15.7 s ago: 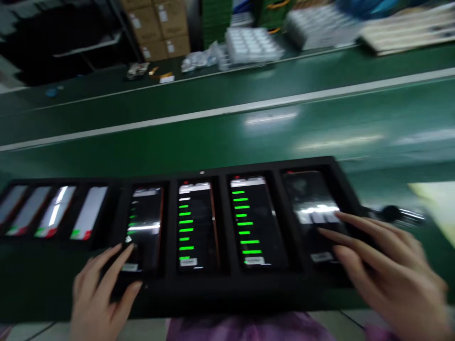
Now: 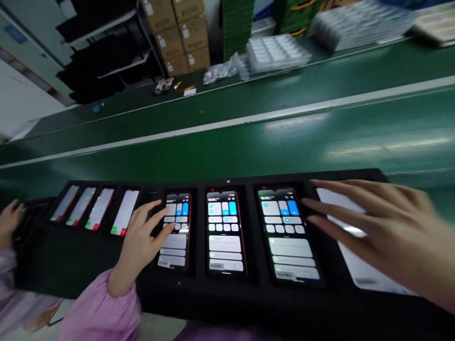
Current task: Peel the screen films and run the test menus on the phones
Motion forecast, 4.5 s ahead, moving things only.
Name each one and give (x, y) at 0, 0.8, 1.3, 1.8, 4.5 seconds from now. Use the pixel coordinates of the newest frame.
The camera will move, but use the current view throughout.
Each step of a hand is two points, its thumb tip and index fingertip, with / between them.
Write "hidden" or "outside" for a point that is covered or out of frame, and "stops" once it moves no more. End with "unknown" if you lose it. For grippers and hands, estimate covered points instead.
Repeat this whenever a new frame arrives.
black foam tray with four phones: (252, 235) (252, 235) (252, 235) (248, 175) (272, 142)
left hand: (170, 222)/(171, 208) (214, 223)/(212, 207) (208, 219)/(211, 206) (171, 209)/(152, 183) (219, 202)/(216, 195)
right hand: (319, 220)/(304, 205) (278, 218)/(267, 205) (426, 259)/(413, 225) (374, 188)/(374, 171) (323, 184)/(320, 186)

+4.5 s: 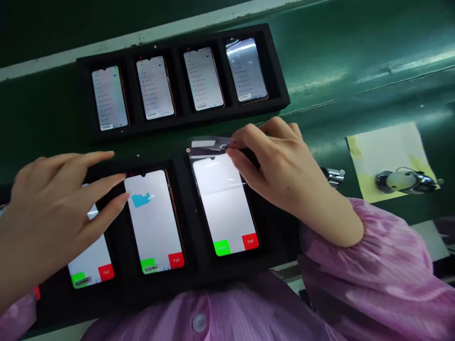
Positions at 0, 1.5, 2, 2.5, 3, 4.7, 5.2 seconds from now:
clear screen film: (212, 159) (174, 210) (77, 284) hidden hidden hidden hidden
clear screen film: (155, 223) (155, 223) (155, 223) (155, 223) (147, 167) hidden hidden
right hand: (234, 146)/(233, 148) (198, 216)/(202, 217) unknown

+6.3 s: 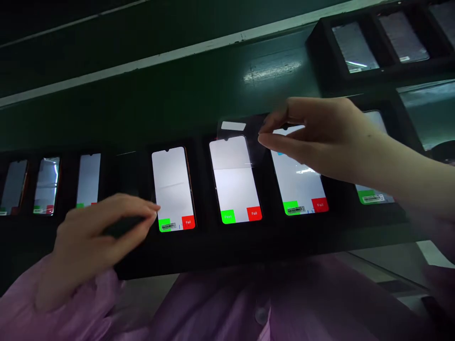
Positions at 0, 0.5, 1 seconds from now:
left hand: (151, 215)/(153, 214) (86, 255)/(105, 254) (115, 171)/(116, 152)

